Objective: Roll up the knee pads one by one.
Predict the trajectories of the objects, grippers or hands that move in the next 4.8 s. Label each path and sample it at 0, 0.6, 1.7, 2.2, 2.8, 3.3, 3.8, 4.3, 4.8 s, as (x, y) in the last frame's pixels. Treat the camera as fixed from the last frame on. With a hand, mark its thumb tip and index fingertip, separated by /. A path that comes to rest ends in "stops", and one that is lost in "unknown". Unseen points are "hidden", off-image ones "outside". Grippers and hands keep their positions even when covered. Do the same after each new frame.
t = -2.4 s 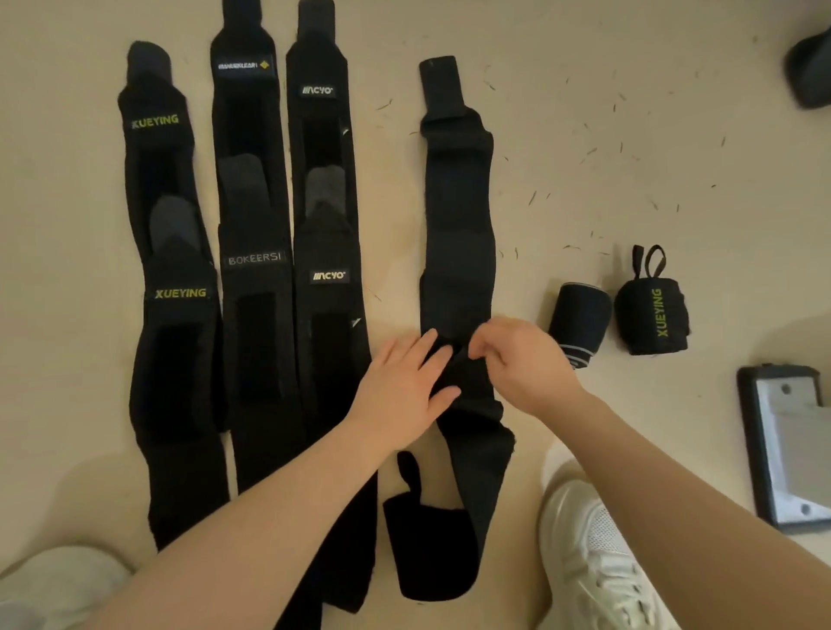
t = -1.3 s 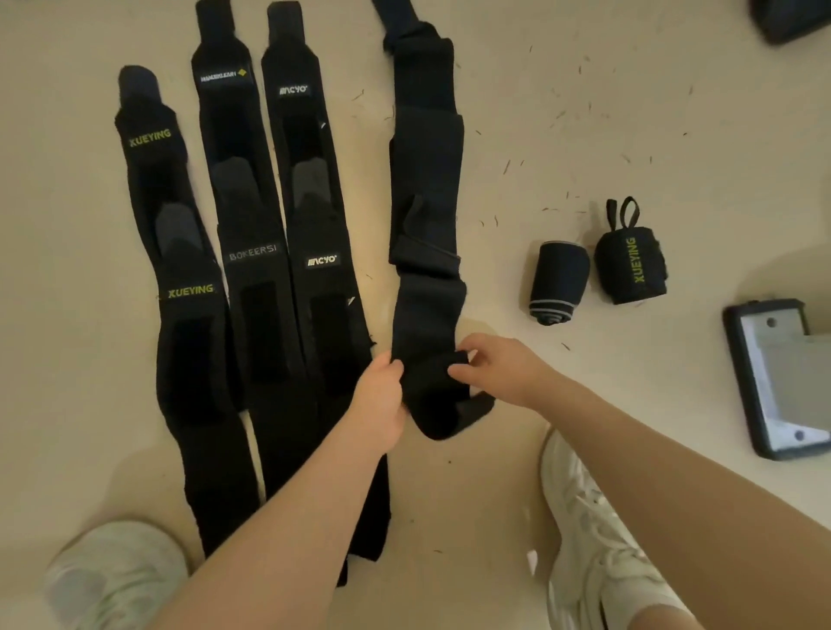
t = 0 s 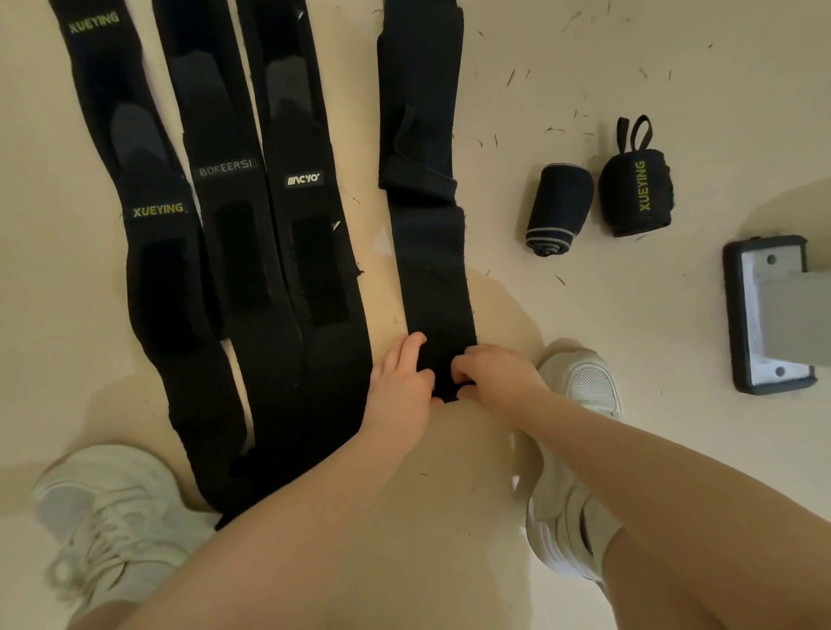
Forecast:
black XTEP knee wrap: (426, 208) (426, 220) (422, 217) (421, 215) (419, 190) (419, 149) (418, 147) (417, 161) (413, 161)
left hand: (439, 388)/(430, 388) (439, 385)/(431, 387) (438, 358)/(431, 344) (431, 334)/(428, 320) (429, 316)/(422, 295) (427, 294)/(429, 283) (427, 273)/(422, 251) (428, 292)/(419, 287) (435, 314)/(426, 289)
right hand: (457, 383)/(452, 373) (480, 408)/(475, 397) (459, 355)/(440, 337) (453, 349)/(457, 329) (466, 303)/(450, 286) (464, 310)/(443, 289) (463, 304)/(457, 286) (451, 289)/(446, 277) (440, 307)/(430, 295)

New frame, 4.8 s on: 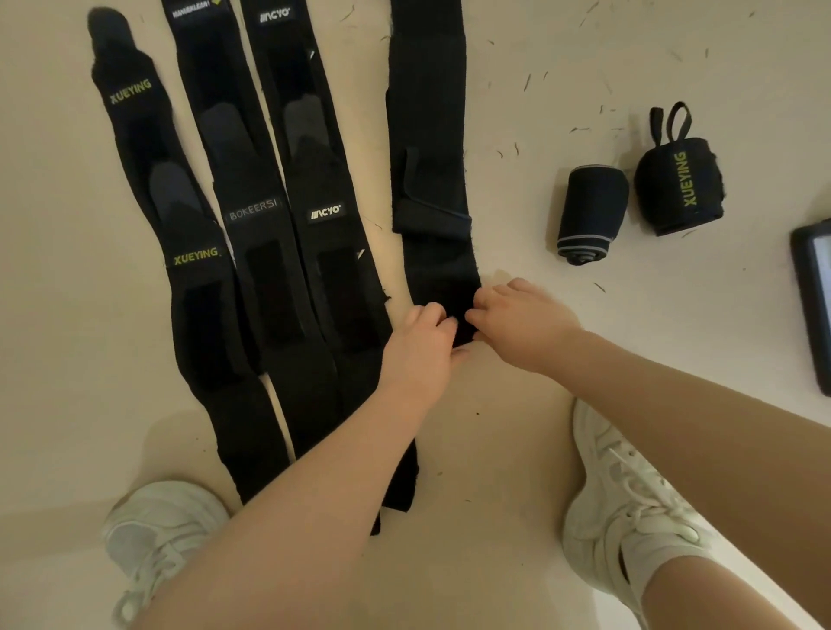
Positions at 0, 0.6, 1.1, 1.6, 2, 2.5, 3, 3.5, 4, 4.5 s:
black XTEP knee wrap: (432, 182) (435, 188) (436, 188) (436, 192) (441, 186) (446, 188) (438, 193) (442, 202) stops
left hand: (468, 335)/(456, 309) (454, 314)/(443, 302) (455, 325)/(437, 297) (455, 332)/(441, 298) (452, 333)/(451, 301) (439, 324)/(447, 295) (456, 280)/(459, 244) (453, 320)/(456, 301) (458, 379)/(464, 337) (450, 358)/(458, 341)
right hand: (472, 327)/(461, 314) (482, 348)/(471, 324) (486, 323)/(455, 296) (490, 343)/(462, 316) (471, 327)/(458, 309) (493, 369)/(487, 336) (491, 343)/(473, 320) (503, 373)/(487, 346) (513, 399)/(499, 373) (484, 351)/(469, 336)

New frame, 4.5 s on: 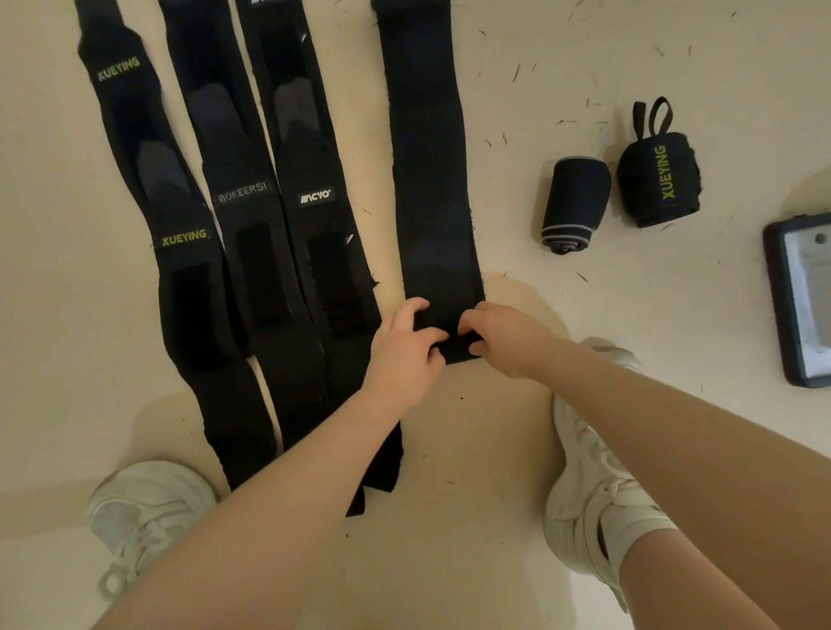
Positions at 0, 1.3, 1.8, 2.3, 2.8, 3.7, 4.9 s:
black XTEP knee wrap: (431, 192) (459, 183) (449, 153) (438, 203) hidden hidden hidden
left hand: (435, 342)/(443, 325) (449, 293)/(438, 263) (441, 252)/(425, 238) (395, 136)/outside unknown
right hand: (468, 335)/(454, 321) (465, 294)/(470, 269) (466, 279)/(463, 239) outside/(462, 90) unknown

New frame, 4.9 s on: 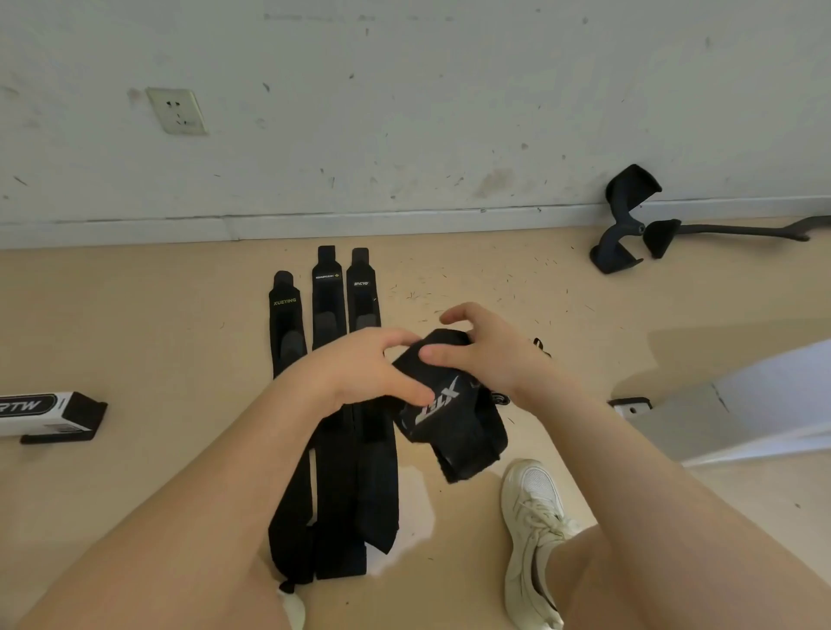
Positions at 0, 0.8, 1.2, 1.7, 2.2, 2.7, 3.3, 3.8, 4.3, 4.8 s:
black XTEP knee wrap: (448, 396) (420, 367) (421, 355) (417, 363) (422, 364) (422, 354) (447, 381) (468, 339) (459, 335) (457, 330)
left hand: (436, 393)/(432, 340) (411, 352)/(407, 345) (410, 351)/(409, 334) (398, 354)/(395, 336) (400, 352)/(391, 329) (428, 355)/(424, 334) (452, 367)/(439, 343) (415, 309)/(411, 298) (415, 307)/(387, 288) (438, 323)/(419, 290)
right hand: (418, 346)/(437, 316) (438, 363)/(457, 380) (441, 370)/(440, 370) (453, 391)/(462, 401) (457, 380)/(466, 385) (451, 340)/(456, 327) (450, 361)/(446, 304) (475, 303)/(489, 276) (470, 300)/(476, 283) (479, 286)/(502, 272)

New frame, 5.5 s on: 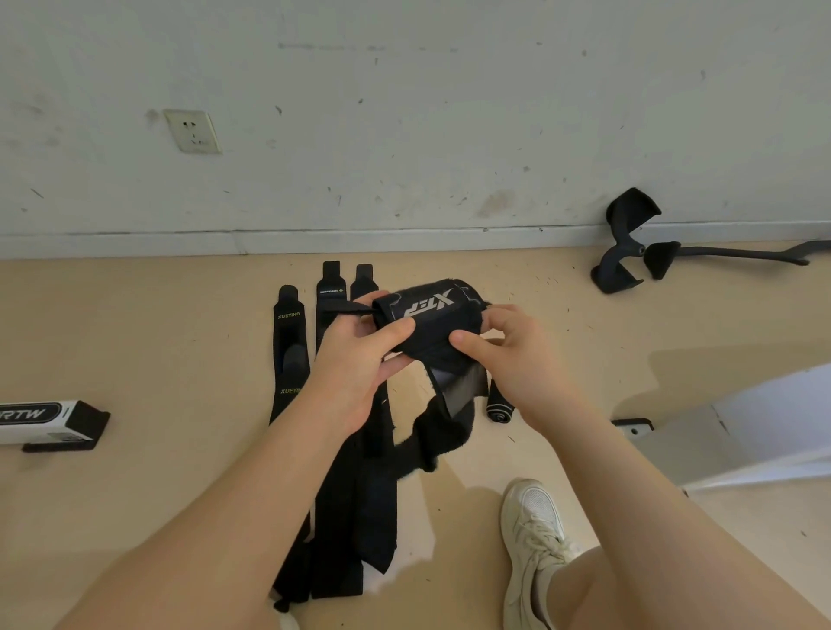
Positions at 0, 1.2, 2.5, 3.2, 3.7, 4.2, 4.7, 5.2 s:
black XTEP knee wrap: (436, 331) (428, 320) (450, 345) (436, 338) (433, 323) (415, 326) (436, 341) (442, 346)
left hand: (410, 323)/(399, 292) (402, 319)/(386, 282) (445, 367)/(442, 309) (422, 332)/(414, 301) (418, 318)/(402, 287) (393, 320)/(380, 300) (418, 342)/(419, 311) (438, 344)/(419, 311)
right hand: (451, 329)/(455, 340) (456, 328)/(464, 342) (471, 324)/(460, 318) (466, 333)/(475, 350) (466, 310)/(471, 326) (469, 328)/(459, 332) (470, 338)/(486, 289) (448, 317)/(455, 321)

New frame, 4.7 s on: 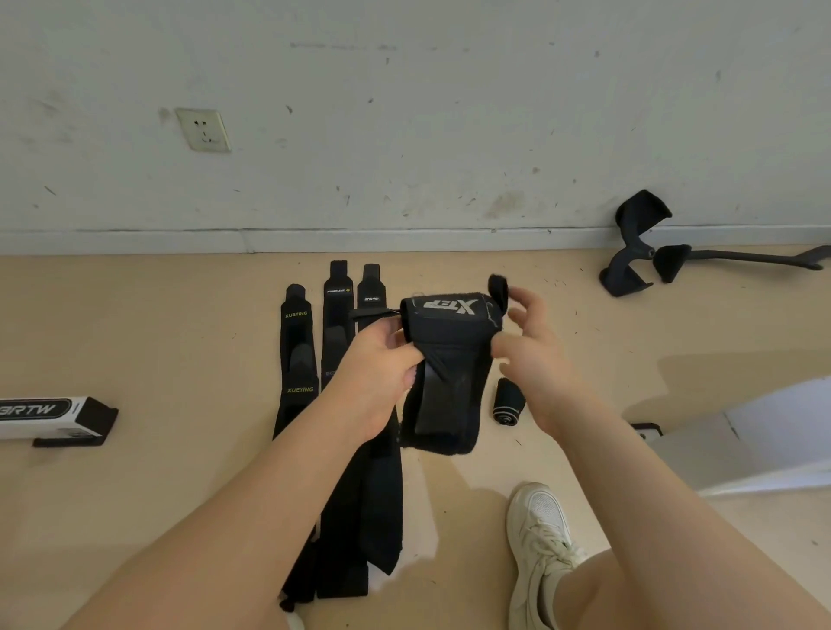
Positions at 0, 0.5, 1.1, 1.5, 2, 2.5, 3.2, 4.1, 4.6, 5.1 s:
black XTEP knee wrap: (448, 344) (454, 349) (455, 358) (468, 348) (449, 331) (458, 344) (454, 343) (459, 342) stops
left hand: (430, 345)/(431, 314) (451, 347)/(430, 313) (452, 349)/(441, 313) (452, 356)/(439, 309) (441, 328)/(405, 296) (446, 351)/(423, 296) (443, 331)/(423, 306) (465, 352)/(432, 312) (456, 349)/(431, 327) (460, 361)/(434, 331)
right hand: (482, 341)/(498, 292) (460, 321)/(467, 324) (457, 336)/(459, 304) (488, 310)/(456, 324) (441, 342)/(463, 290) (475, 308)/(469, 324) (454, 352)/(465, 306) (469, 333)/(459, 326) (461, 329)/(458, 324) (461, 336)/(473, 318)

